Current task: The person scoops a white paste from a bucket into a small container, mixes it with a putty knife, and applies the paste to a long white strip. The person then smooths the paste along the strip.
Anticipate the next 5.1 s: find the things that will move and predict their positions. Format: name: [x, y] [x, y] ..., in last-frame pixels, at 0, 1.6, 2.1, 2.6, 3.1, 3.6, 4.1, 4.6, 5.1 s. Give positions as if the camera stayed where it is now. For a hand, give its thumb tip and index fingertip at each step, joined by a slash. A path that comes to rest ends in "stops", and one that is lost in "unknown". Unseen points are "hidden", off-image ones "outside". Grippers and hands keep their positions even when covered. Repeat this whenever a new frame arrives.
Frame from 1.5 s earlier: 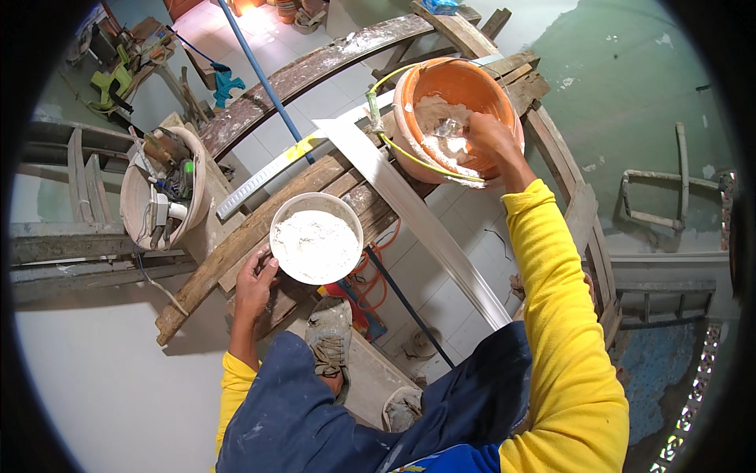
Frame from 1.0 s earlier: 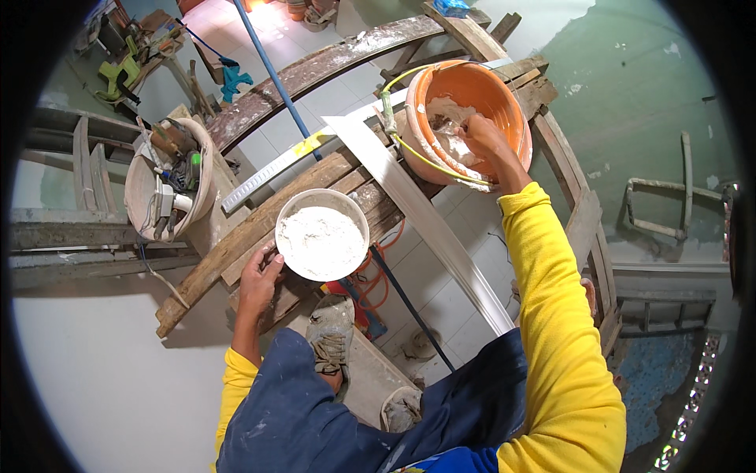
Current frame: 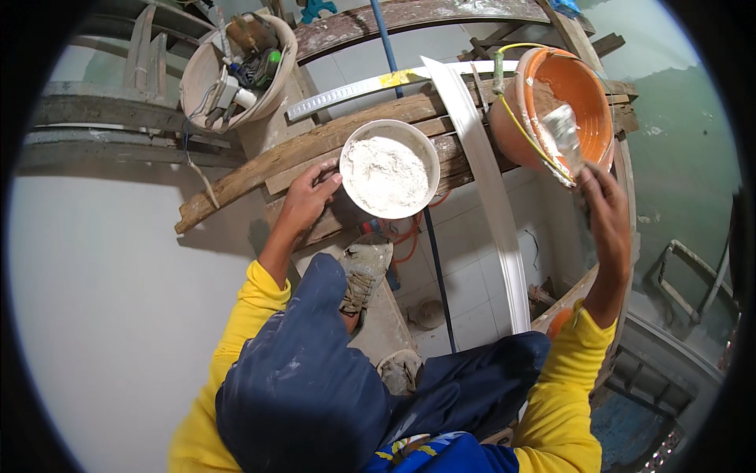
small white plastic tub: [390, 169] [390, 169] [390, 169] [390, 169] [390, 169] [390, 169] [395, 171] [402, 173] [534, 316]
wide putty knife with black handle: [569, 148] [545, 138] stops
narrow metal putty knife: hidden hidden hidden hidden hidden hidden [451, 190] [420, 190] [554, 357]
right hand: [580, 174]/[572, 167] [540, 362]/[536, 353] [455, 409]/[452, 398] [434, 447]/[433, 450] [457, 423]/[456, 424] [516, 412]/[521, 409] [455, 218]/[455, 199] [442, 222]/[440, 204] [550, 383]/[555, 367]

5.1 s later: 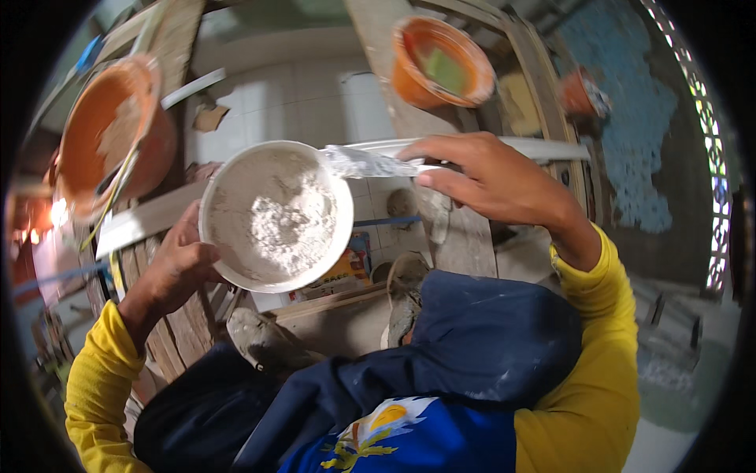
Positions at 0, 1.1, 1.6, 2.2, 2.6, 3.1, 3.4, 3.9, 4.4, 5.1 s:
small white plastic tub: [276, 216] [477, 243] [479, 240] [482, 239] [477, 240] [476, 239] [476, 241] [473, 248] [476, 237] [472, 245]
narrow metal putty knife: [380, 166] [499, 252] [491, 247] [503, 242] [476, 253] [490, 240] [491, 249] [498, 239] [484, 251] [479, 252]
left hand: [224, 250]/[235, 198] [460, 254]/[449, 234] [463, 250]/[453, 227] [465, 249]/[459, 223] [462, 249]/[453, 218] [460, 249]/[452, 219] [461, 248]/[449, 227] [455, 245]/[443, 229] [455, 243]/[451, 228] [457, 259]/[442, 236]
right hand: [426, 182]/[409, 160] [503, 269]/[499, 265] [501, 259]/[498, 251] [502, 261]/[498, 258] [492, 264]/[489, 262] [493, 253]/[491, 245] [494, 267]/[492, 259] [498, 258]/[495, 249] [500, 266]/[493, 262] [486, 268]/[482, 264]

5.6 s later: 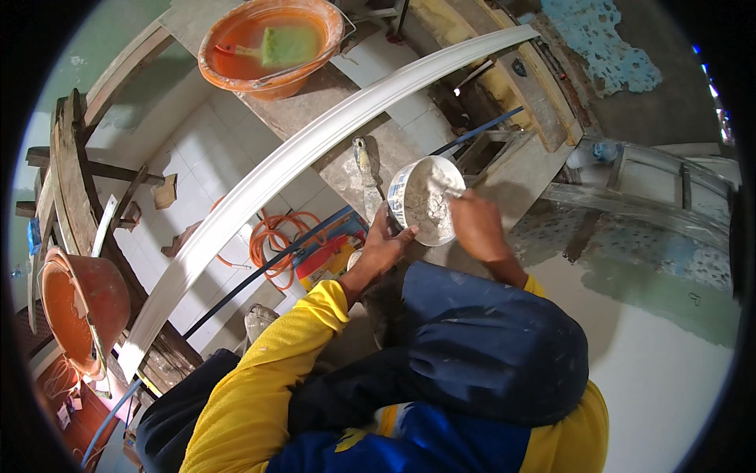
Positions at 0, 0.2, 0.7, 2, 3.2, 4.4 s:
narrow metal putty knife: [446, 192] [447, 188] [439, 208] [449, 187] [425, 200] [442, 205]
left hand: [416, 226]/[396, 199] [415, 228]/[394, 201] [414, 223]/[395, 195] [419, 228]/[395, 204] [415, 224]/[395, 213] [412, 211]/[398, 208]
right hand: [458, 212]/[454, 209] [456, 213]/[449, 206] [454, 221]/[446, 215] [457, 213]/[452, 209] [442, 217]/[437, 210] [450, 222]/[445, 220]

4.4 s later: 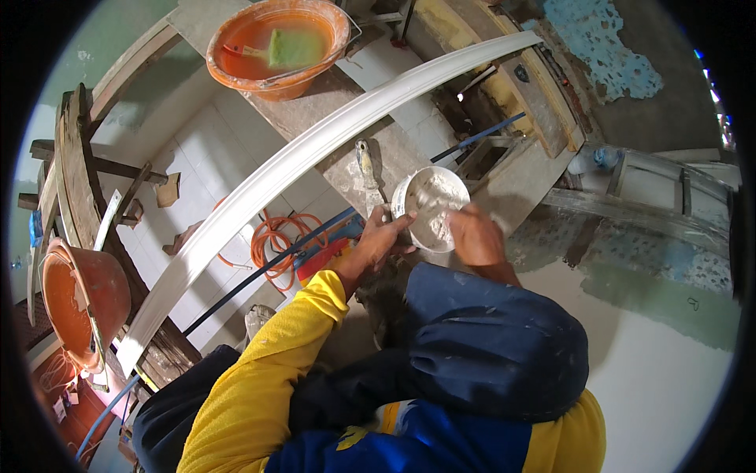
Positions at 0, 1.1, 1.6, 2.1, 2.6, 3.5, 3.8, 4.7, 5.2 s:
narrow metal putty knife: [442, 208] [429, 226] [449, 198] [449, 204] [469, 192] [436, 209] [442, 212] [443, 214] [435, 222]
left hand: [412, 214]/[399, 211] [412, 218]/[407, 208] [413, 220]/[408, 204] [411, 219]/[407, 205] [412, 219]/[409, 204] [405, 215]/[396, 213] [405, 206]/[398, 210] [417, 232]/[398, 205] [418, 231]/[401, 203]
right hand: [449, 225]/[445, 223] [447, 237]/[443, 235] [459, 219]/[451, 211] [458, 223]/[455, 219] [489, 203]/[481, 196] [453, 223]/[446, 218] [454, 221]/[445, 212] [453, 226]/[446, 214] [448, 229]/[442, 217]

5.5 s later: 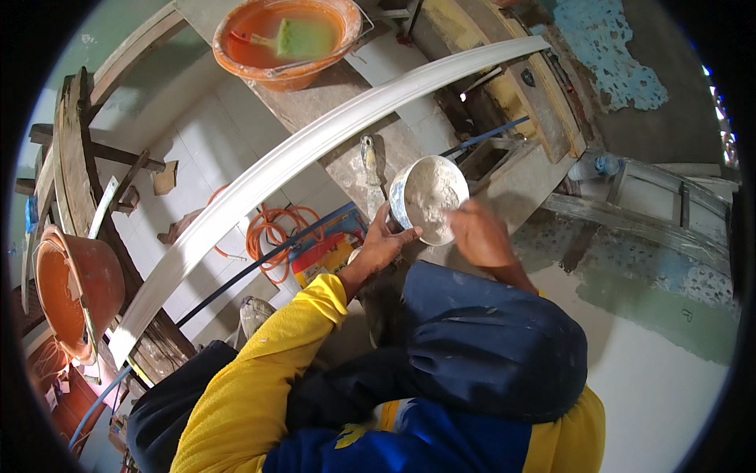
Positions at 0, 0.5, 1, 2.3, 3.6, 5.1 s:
narrow metal putty knife: [442, 210] [469, 174] [439, 206] [441, 219] [448, 206] [447, 191]
left hand: [417, 229]/[400, 199] [420, 229]/[404, 195] [422, 231]/[407, 203] [415, 213]/[400, 201] [411, 220]/[398, 190] [402, 206]/[395, 187]
right hand: [455, 217]/[447, 207] [485, 179]/[474, 172] [451, 224]/[443, 214] [456, 236]/[448, 229] [458, 222]/[449, 210] [463, 204]/[459, 205]

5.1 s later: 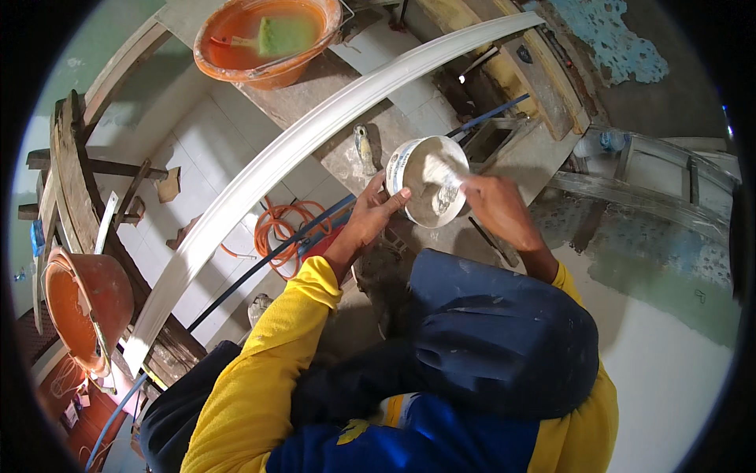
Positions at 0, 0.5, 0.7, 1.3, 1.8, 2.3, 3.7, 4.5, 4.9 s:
narrow metal putty knife: [451, 177] [457, 178] [446, 202] [460, 171] [470, 176] [451, 187] [459, 196] [456, 158] [450, 189]
right hand: [469, 189]/[465, 191] [472, 203]/[463, 186] [464, 214]/[457, 204] [475, 194]/[468, 187] [490, 188]/[484, 182] [466, 203]/[458, 191] [480, 215]/[472, 206] [471, 179]/[463, 171] [468, 198]/[460, 195]

